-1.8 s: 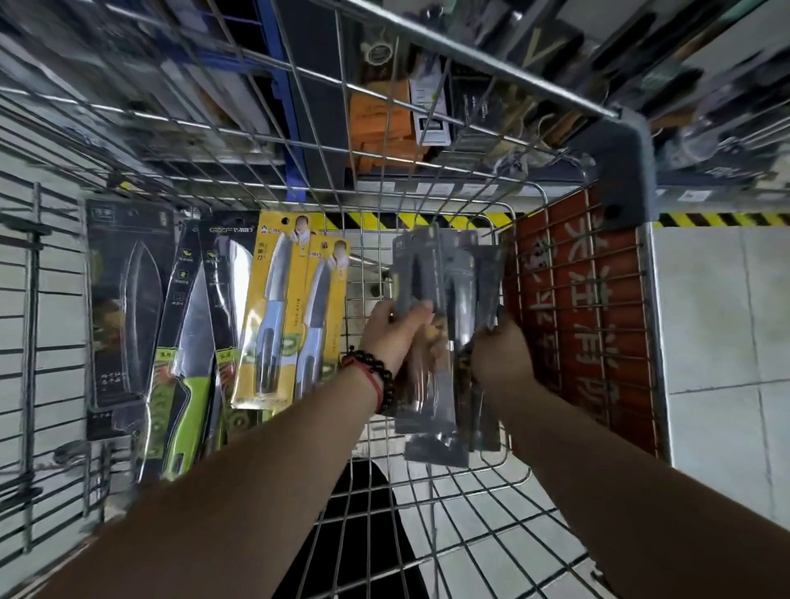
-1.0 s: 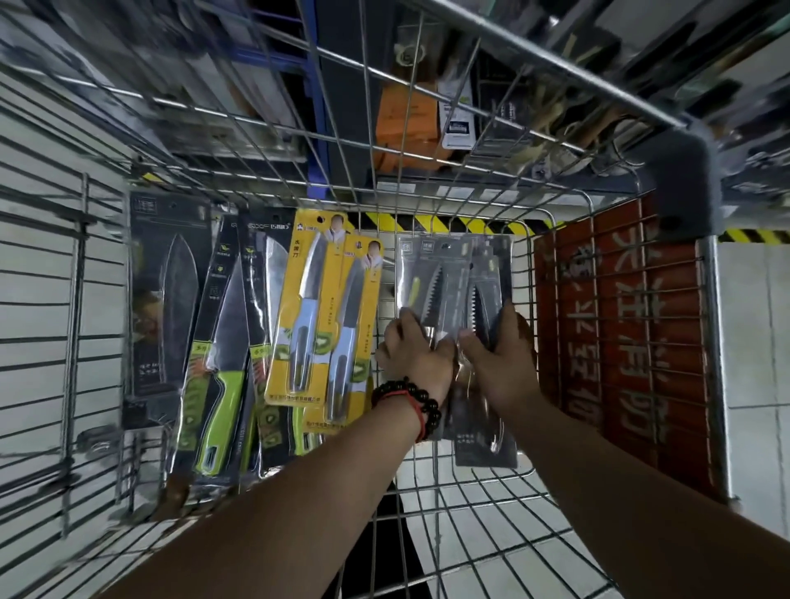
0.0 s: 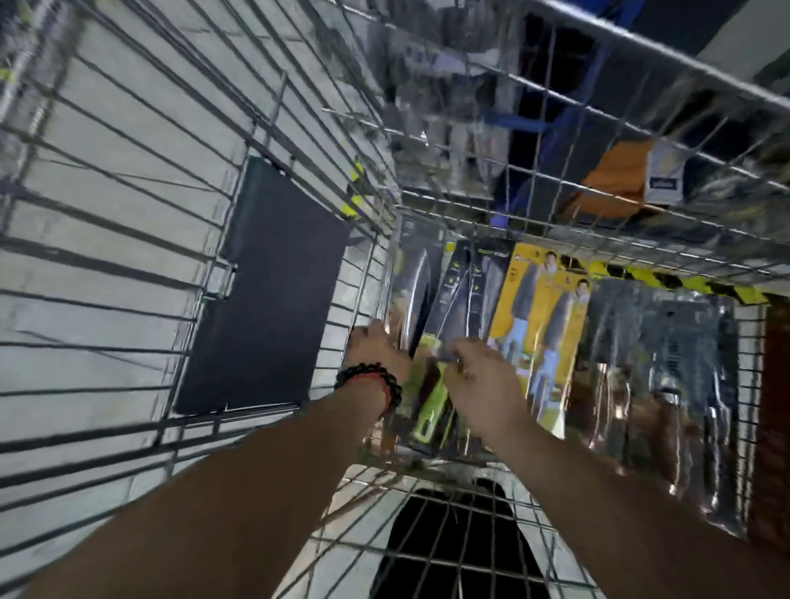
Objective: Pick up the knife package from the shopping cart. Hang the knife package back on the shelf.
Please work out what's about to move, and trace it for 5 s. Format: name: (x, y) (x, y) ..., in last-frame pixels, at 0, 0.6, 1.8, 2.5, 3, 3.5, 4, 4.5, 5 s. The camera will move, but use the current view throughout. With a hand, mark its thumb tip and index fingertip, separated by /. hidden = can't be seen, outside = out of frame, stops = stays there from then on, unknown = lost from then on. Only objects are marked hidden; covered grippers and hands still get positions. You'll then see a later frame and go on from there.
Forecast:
wood-handled knife package: (411, 303) (414, 313) (352, 316) (261, 330) outside hidden hidden hidden hidden
wood-handled knife package: hidden hidden (343, 348) (253, 366) outside hidden hidden hidden hidden
left hand: (399, 354)/(382, 331) (404, 355)/(370, 331) (353, 358)/(321, 337) (254, 366)/(235, 372) unknown
right hand: (449, 364)/(440, 347) (423, 375)/(424, 359) (380, 404)/(374, 375) (350, 451)/(351, 425) unknown

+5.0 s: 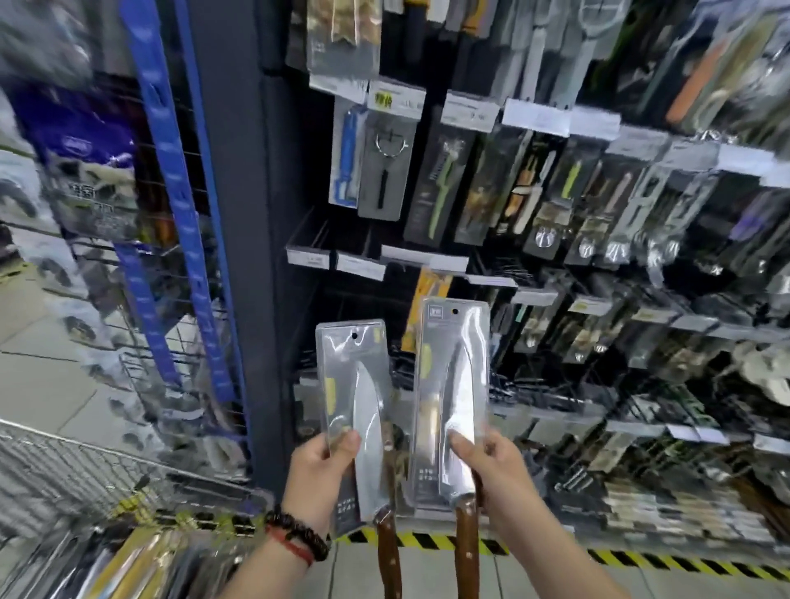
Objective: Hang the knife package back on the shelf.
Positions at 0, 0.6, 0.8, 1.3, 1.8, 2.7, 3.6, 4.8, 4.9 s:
wood-handled knife package: (452, 422) (373, 367) (347, 355) (318, 337) (315, 322) (313, 306) (323, 274) (327, 261) (327, 261)
wood-handled knife package: (358, 442) (313, 353) (314, 334) (295, 335) (286, 333) (290, 333) (303, 320) (301, 296) (301, 296)
left hand: (358, 430)/(360, 436) (298, 359)/(303, 361) (294, 346)/(297, 347) (283, 366)/(288, 360) (280, 364)/(282, 359) (290, 365)/(289, 364) (296, 345)/(300, 345) (273, 278)/(254, 229) (272, 279)/(253, 231)
right hand: (450, 437)/(453, 443) (368, 358)/(370, 360) (345, 351)/(345, 349) (314, 327)/(316, 332) (312, 318)/(312, 314) (311, 310)/(309, 305) (337, 272)/(337, 282) (316, 300)/(316, 292) (315, 298)/(314, 289)

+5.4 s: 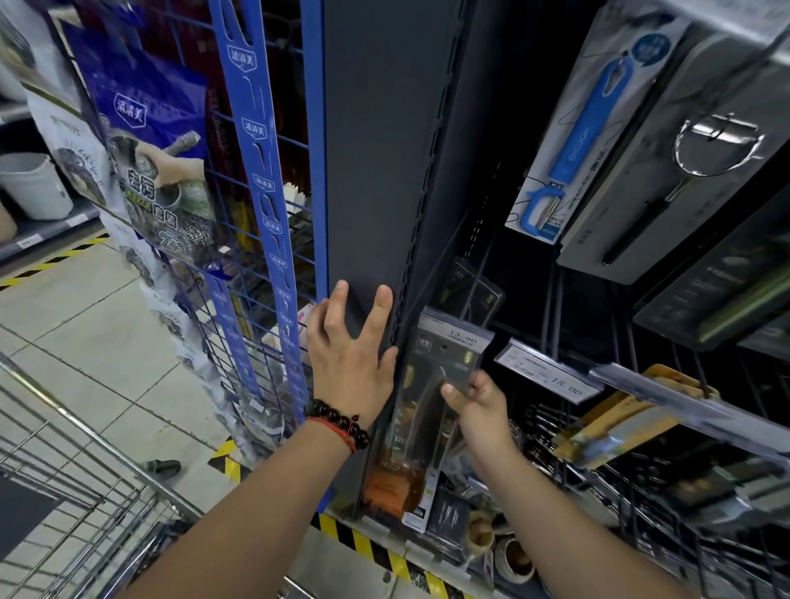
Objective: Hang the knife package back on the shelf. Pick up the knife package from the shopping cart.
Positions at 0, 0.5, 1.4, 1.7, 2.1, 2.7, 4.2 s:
wood-handled knife package: (432, 395) (431, 390) (440, 370) (452, 342) (458, 331) (463, 386) hidden
left hand: (390, 347)/(378, 285) (391, 347)/(379, 285) (389, 347)/(380, 289) (389, 345)/(380, 289) (390, 345)/(379, 287) (267, 591)/(263, 551) outside
right hand: (445, 390)/(446, 379) (447, 375)/(453, 372) (456, 358)/(457, 350) (483, 332)/(474, 329) (481, 345)/(478, 348) (384, 534)/(376, 535) outside

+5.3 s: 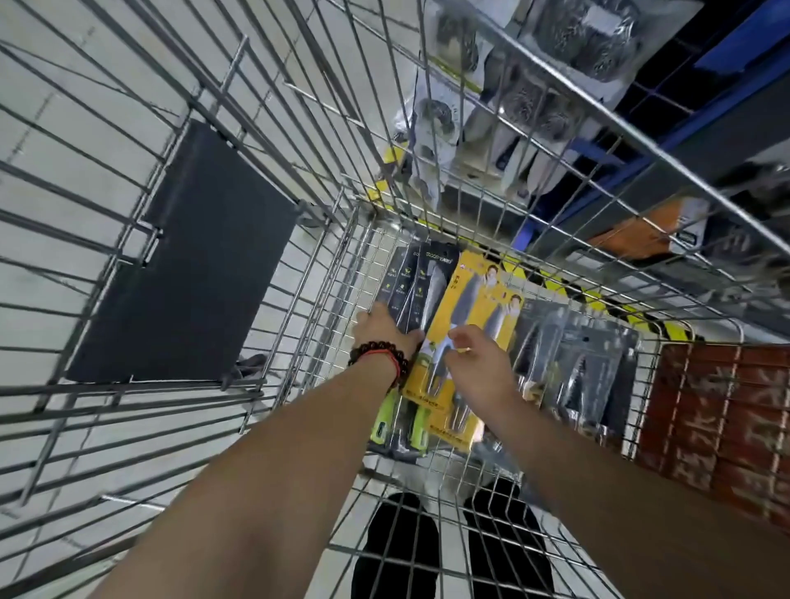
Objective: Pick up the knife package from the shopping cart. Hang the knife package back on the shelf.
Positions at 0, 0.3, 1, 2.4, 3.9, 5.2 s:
green-handled knife in black package: (422, 336) (420, 337) (418, 336) hidden outside hidden
green-handled knife in black package: (391, 340) (388, 340) (373, 349) hidden hidden hidden
left hand: (422, 332)/(382, 308) (414, 329)/(388, 303) (404, 309)/(402, 294) unknown
right hand: (451, 347)/(447, 330) (451, 355)/(444, 342) (403, 325)/(417, 303) unknown

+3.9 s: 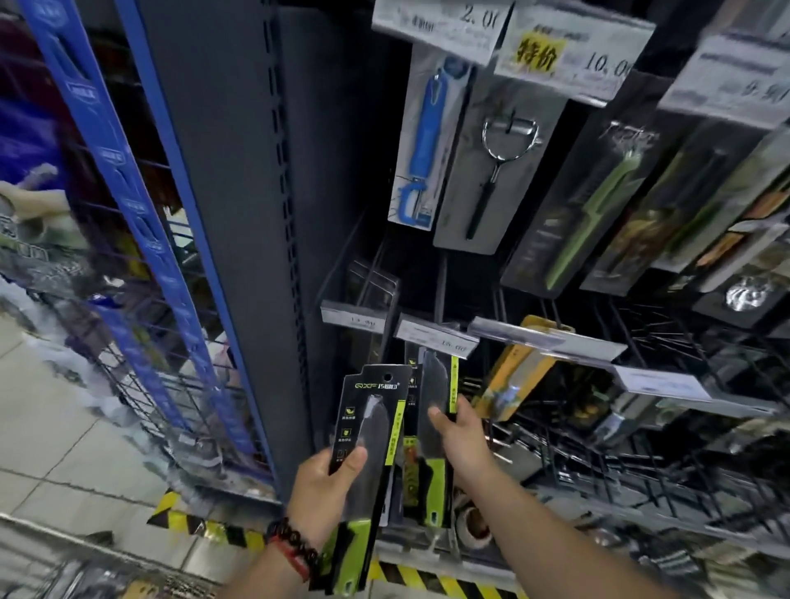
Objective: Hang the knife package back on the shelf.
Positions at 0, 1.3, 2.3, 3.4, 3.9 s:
green-handled knife in black package: (432, 432) (424, 356) (433, 313) stops
green-handled knife in black package: (363, 479) (382, 477) (410, 423) (417, 407) (415, 407)
left hand: (363, 446)/(359, 467) (383, 442)/(384, 440) (352, 349)/(297, 296) (310, 332)/(277, 270) (311, 333)/(276, 269)
right hand: (426, 403)/(446, 394) (425, 355)/(424, 353) (426, 387)/(432, 398) (433, 368)/(435, 381) (429, 364)/(422, 369)

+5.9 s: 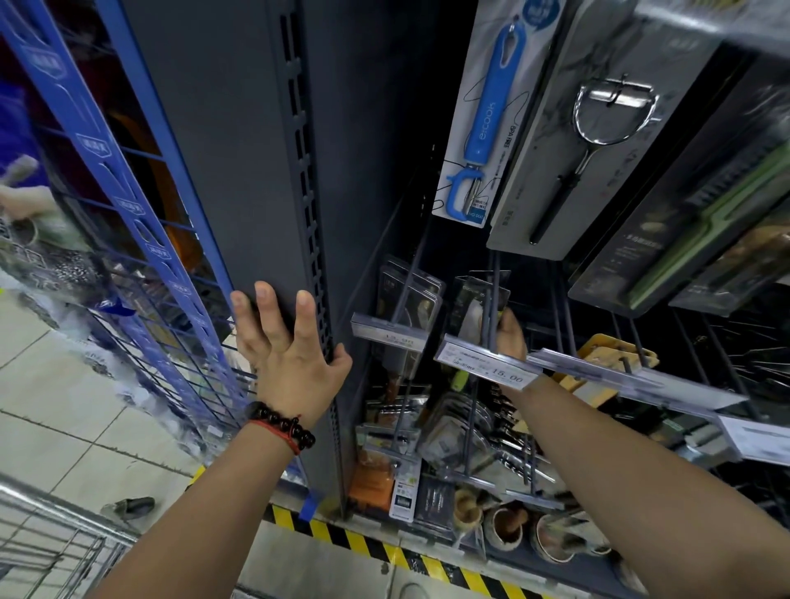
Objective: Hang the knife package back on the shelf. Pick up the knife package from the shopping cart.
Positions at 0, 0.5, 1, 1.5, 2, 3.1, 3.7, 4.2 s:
left hand: (336, 343)/(300, 285) (332, 372)/(304, 306) (296, 569)/(291, 506) outside outside outside outside outside

